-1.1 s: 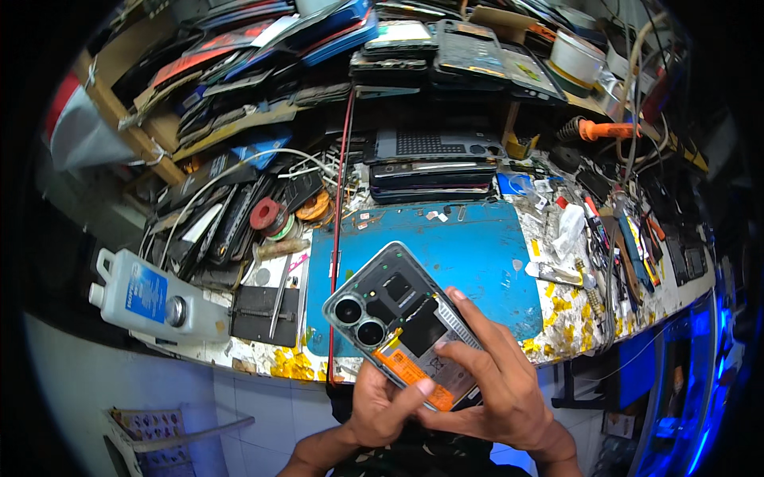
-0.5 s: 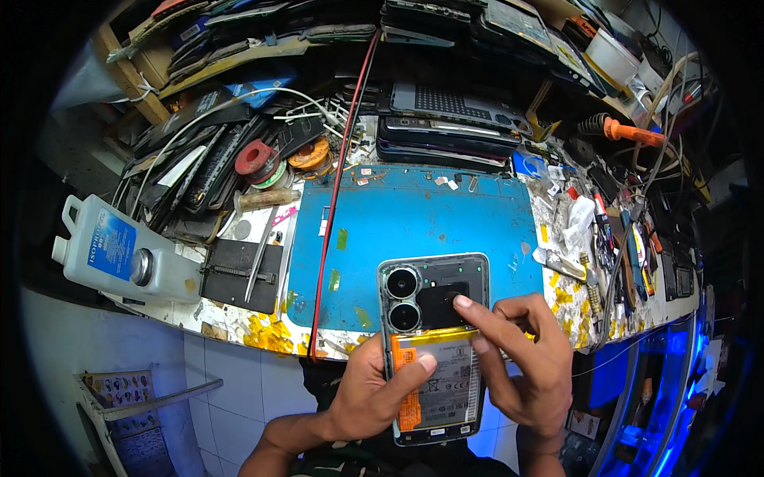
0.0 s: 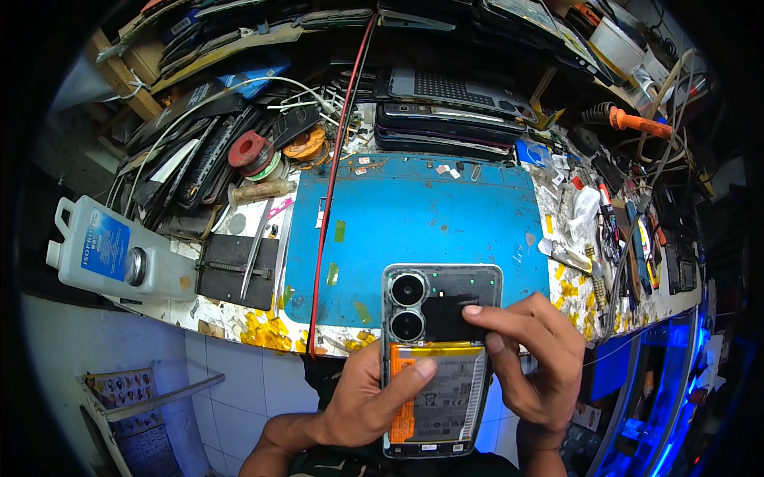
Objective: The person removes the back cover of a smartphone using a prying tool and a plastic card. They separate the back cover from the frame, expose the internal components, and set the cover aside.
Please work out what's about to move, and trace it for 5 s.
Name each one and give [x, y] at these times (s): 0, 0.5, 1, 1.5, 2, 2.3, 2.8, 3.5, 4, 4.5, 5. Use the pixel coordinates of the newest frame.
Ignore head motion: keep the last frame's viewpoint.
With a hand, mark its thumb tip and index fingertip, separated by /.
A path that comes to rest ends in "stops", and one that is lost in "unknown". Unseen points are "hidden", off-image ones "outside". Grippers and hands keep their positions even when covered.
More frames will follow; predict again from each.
smartphone with exposed battery and internals: [439, 360] [442, 363] [441, 363] [439, 358] [399, 293] [423, 279] [440, 275] [428, 276] stops
cream-handled precision screwdriver: [598, 284] [598, 284] [598, 284] [598, 284] [598, 284] [598, 284] [601, 290] [570, 284] [597, 278] [472, 286] [464, 282]
left hand: [424, 365]/[446, 344] [428, 367]/[445, 340] [429, 365]/[440, 350] [425, 355]/[441, 340] [337, 321]/[365, 271] [353, 306]/[336, 245] [432, 340]/[350, 217] [398, 330]/[359, 236] [395, 345]/[362, 243] [390, 339]/[364, 240] [391, 333]/[368, 239]
right hand: [486, 341]/[470, 304] [486, 362]/[471, 328] [485, 362]/[469, 332] [484, 345]/[470, 318] [412, 375]/[452, 265] [468, 327]/[485, 224] [594, 297]/[606, 276] [571, 299]/[575, 271] [574, 281]/[619, 257] [428, 310]/[526, 249] [415, 313]/[461, 260]

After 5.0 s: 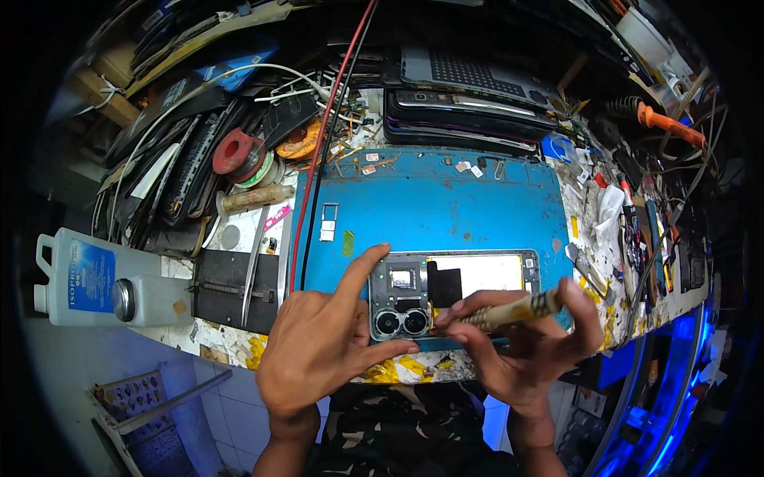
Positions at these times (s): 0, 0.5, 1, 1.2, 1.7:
cream-handled precision screwdriver: [499, 315] [452, 355] [450, 370] [435, 352] [477, 374]
left hand: [409, 353]/[380, 248] [413, 350]/[378, 251] [434, 350]/[421, 284] [431, 349]/[424, 293] [427, 349]/[422, 287]
right hand: [438, 338]/[496, 290] [455, 384]/[477, 390] [447, 413]/[461, 386] [446, 405]/[455, 392] [458, 399]/[455, 394]

